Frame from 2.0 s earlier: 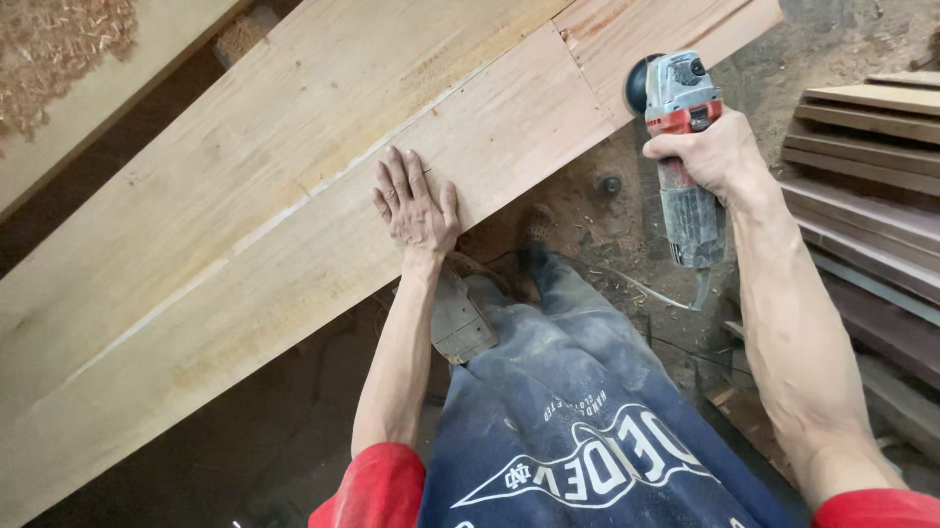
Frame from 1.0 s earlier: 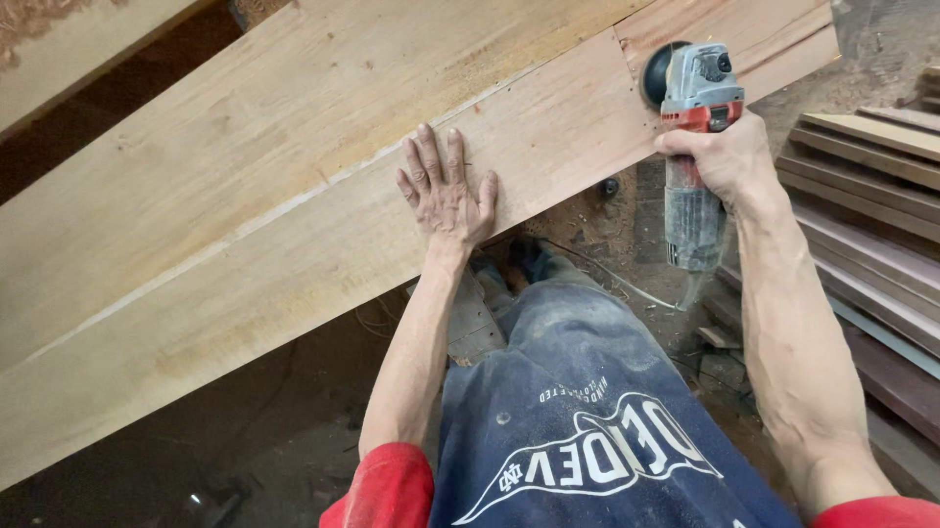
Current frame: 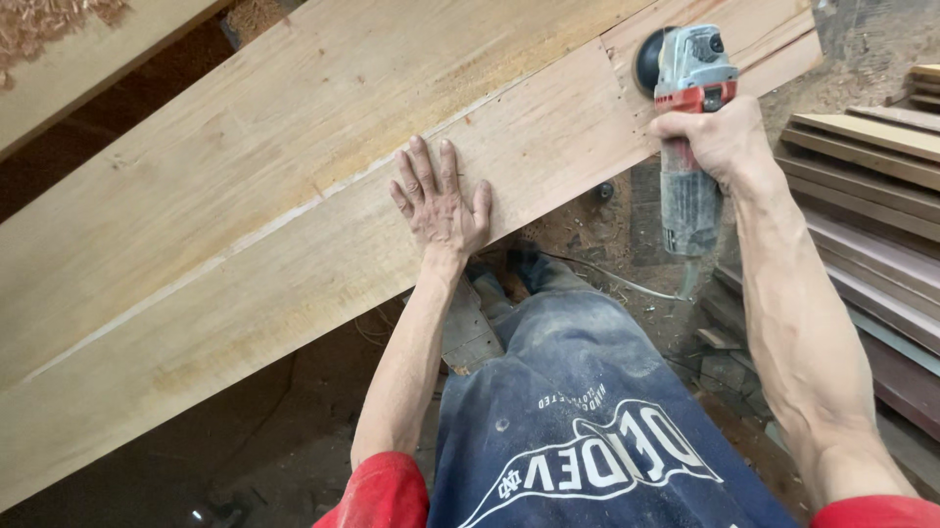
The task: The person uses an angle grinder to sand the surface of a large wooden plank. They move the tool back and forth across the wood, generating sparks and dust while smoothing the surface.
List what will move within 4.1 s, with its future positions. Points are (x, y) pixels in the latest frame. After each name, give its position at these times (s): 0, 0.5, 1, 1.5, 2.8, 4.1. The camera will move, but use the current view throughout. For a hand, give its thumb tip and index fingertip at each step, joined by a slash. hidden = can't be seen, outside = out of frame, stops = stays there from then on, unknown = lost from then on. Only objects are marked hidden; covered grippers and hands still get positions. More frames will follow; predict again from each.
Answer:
grey and red angle grinder: (690, 132) (699, 165) (685, 216) (656, 152) (615, 106) (601, 120)
left hand: (485, 189)/(441, 144) (485, 187)/(441, 140) (490, 183)/(445, 135) (494, 182)/(449, 134) (497, 181)/(445, 134) (505, 173)/(457, 123)
right hand: (643, 136)/(651, 121) (654, 167)/(665, 151) (659, 217)/(677, 195) (623, 152)/(634, 139) (584, 111)/(601, 104) (572, 129)/(609, 81)

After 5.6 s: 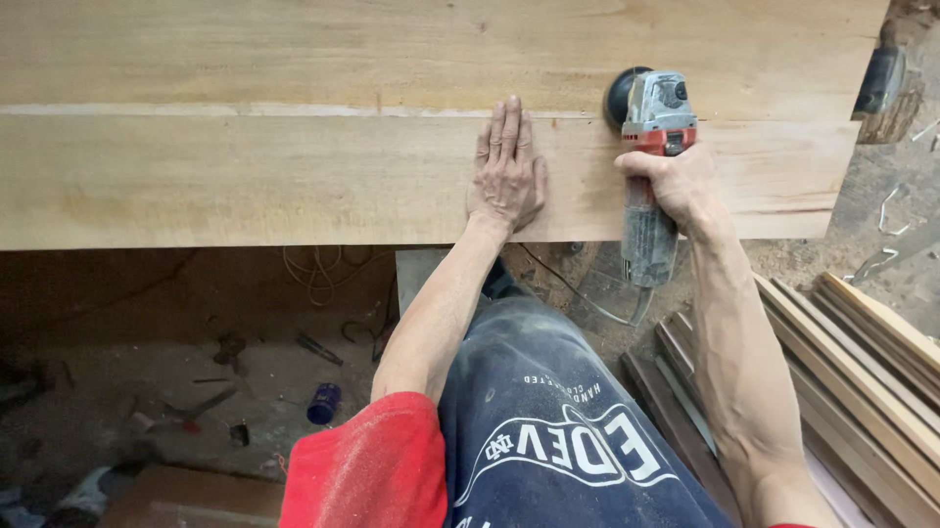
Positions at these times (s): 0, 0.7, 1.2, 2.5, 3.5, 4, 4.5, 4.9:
grey and red angle grinder: (654, 169) (607, 182) (732, 186) (642, 269) (793, 259) (796, 267) (832, 250) (745, 251)
left hand: (537, 164)/(518, 110) (536, 161)/(526, 114) (540, 165)/(528, 114) (563, 197)/(557, 130) (621, 176)/(603, 107) (628, 173)/(610, 103) (637, 165)/(622, 96) (637, 166)/(616, 99)
right hand: (615, 168)/(632, 162) (580, 177)/(608, 157) (702, 173)/(711, 175) (621, 267)/(660, 249) (767, 249)/(785, 233) (773, 258)/(792, 240) (815, 227)/(825, 221) (727, 236)/(757, 223)

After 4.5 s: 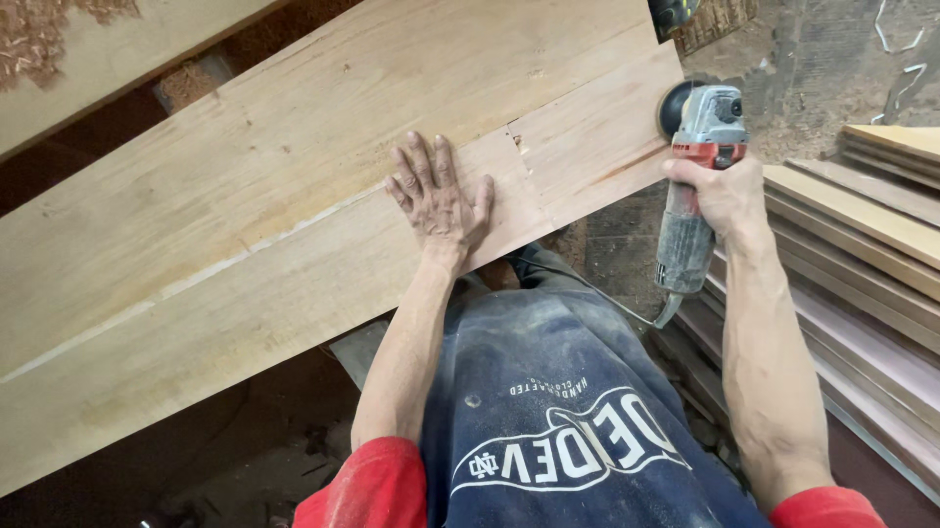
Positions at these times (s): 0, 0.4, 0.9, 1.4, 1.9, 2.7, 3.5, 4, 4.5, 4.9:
grey and red angle grinder: (699, 179) (618, 217) (639, 189) (487, 214) (488, 249) (394, 331) (495, 302) (392, 344) (397, 306) (452, 286)
large wooden plank with pale seam: (247, 254) (247, 254) (247, 254) (247, 254) (236, 245) (93, 311) (63, 333) stops
left hand: (489, 182)/(436, 137) (488, 184)/(436, 139) (499, 212)/(479, 187) (531, 246)/(497, 205) (528, 274)/(494, 234) (432, 348)/(401, 309) (532, 388)/(489, 326) (457, 417)/(425, 366) (308, 293)/(266, 264) (313, 290)/(264, 257)
right hand: (670, 166)/(682, 152) (587, 215)/(623, 182) (700, 164)/(629, 153) (556, 166)/(513, 175) (677, 99)/(669, 111) (455, 245)/(485, 223) (507, 338)/(498, 293) (359, 365)/(393, 312) (367, 315)/(408, 269) (420, 288)/(460, 253)

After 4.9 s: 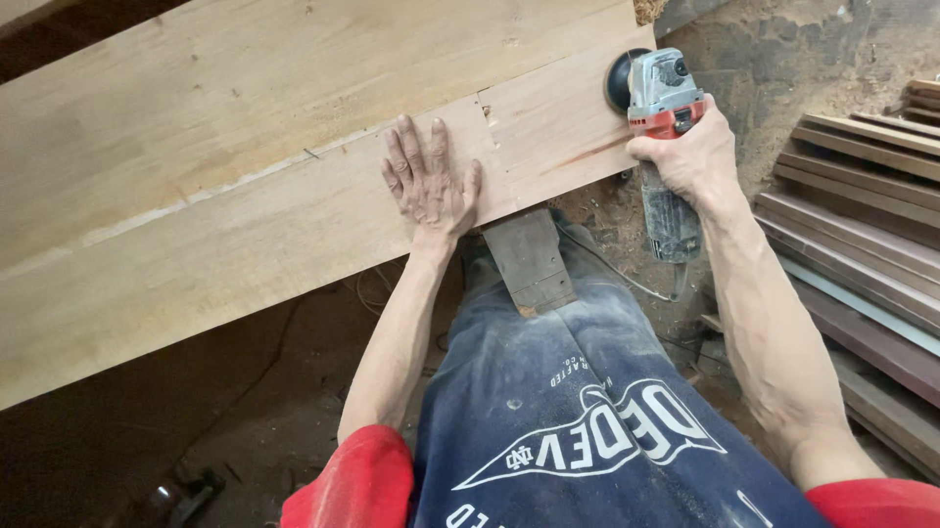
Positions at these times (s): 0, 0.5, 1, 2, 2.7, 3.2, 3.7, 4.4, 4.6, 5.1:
grey and red angle grinder: (667, 147) (589, 199) (643, 179) (568, 186) (671, 114) (515, 135) (687, 110) (576, 222) (634, 193) (705, 175)
left hand: (476, 167)/(434, 119) (505, 159)/(486, 121) (659, 149)/(668, 138) (565, 156)/(578, 142) (686, 69)/(693, 62) (495, 98)/(505, 78) (506, 136)/(488, 94) (591, 180)/(597, 165) (660, 160)/(663, 152) (755, 135)/(744, 132)
right hand: (633, 147)/(675, 111) (570, 211)/(604, 164) (615, 192)/(654, 140) (545, 196)/(580, 156) (629, 129)/(674, 64) (493, 149)/(519, 104) (651, 113)/(693, 67) (559, 212)/(584, 183) (605, 204)/(649, 166) (675, 180)/(708, 136)

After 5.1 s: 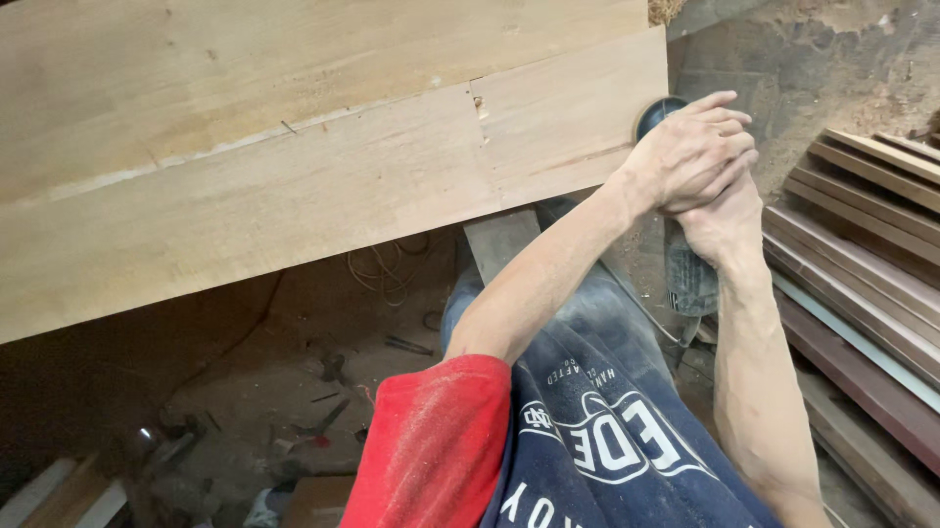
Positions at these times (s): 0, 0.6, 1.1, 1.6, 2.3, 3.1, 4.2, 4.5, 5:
grey and red angle grinder: (693, 194) (499, 246) (655, 227) (500, 172) (686, 111) (584, 161) (524, 113) (549, 84) (604, 27)
left hand: (749, 159)/(739, 154) (503, 212)/(512, 197) (700, 194)/(701, 180) (463, 127)/(460, 99) (468, 132)/(408, 82) (476, 146)/(430, 86) (436, 124)/(400, 73) (440, 122)/(399, 72) (446, 124)/(400, 73)
right hand: (662, 195)/(702, 153) (496, 250)/(522, 208) (626, 228)/(668, 183) (473, 185)/(505, 129) (645, 111)/(691, 70) (563, 171)/(607, 119) (498, 117)/(532, 43) (516, 95)/(551, 21) (553, 58)/outside

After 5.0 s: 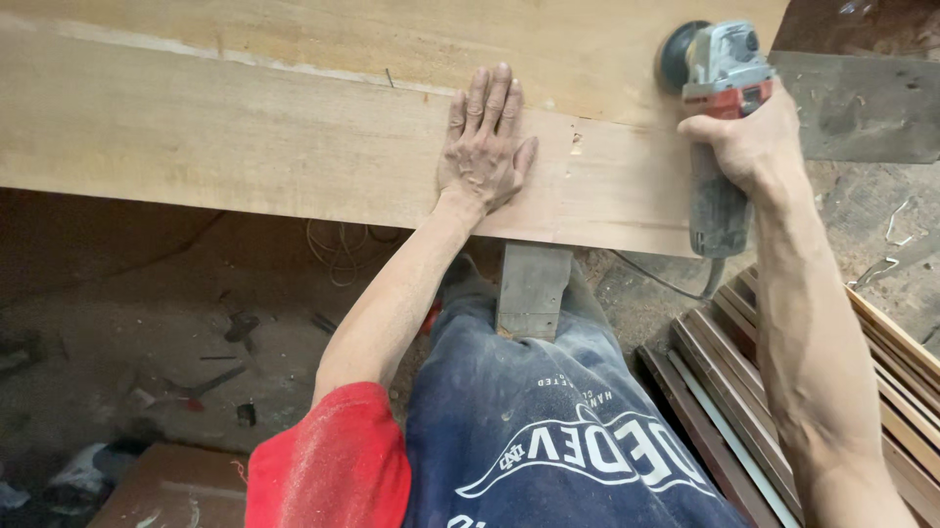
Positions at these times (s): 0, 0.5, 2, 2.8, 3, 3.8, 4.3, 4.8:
grey and red angle grinder: (723, 129) (763, 117) (797, 77) (727, 210) (686, 207) (606, 237) (592, 280) (596, 311)
left hand: (530, 144)/(511, 79) (538, 149)/(519, 75) (534, 150)/(516, 77) (535, 147)/(521, 80) (523, 138)/(517, 82) (506, 133)/(514, 90) (532, 129)/(525, 87) (533, 134)/(522, 91)
right hand: (673, 135)/(716, 96) (728, 104)/(776, 64) (766, 63)/(814, 44) (702, 196)/(751, 176) (659, 196)/(709, 175) (581, 237)/(630, 207) (573, 274)/(620, 238) (563, 306)/(607, 281)

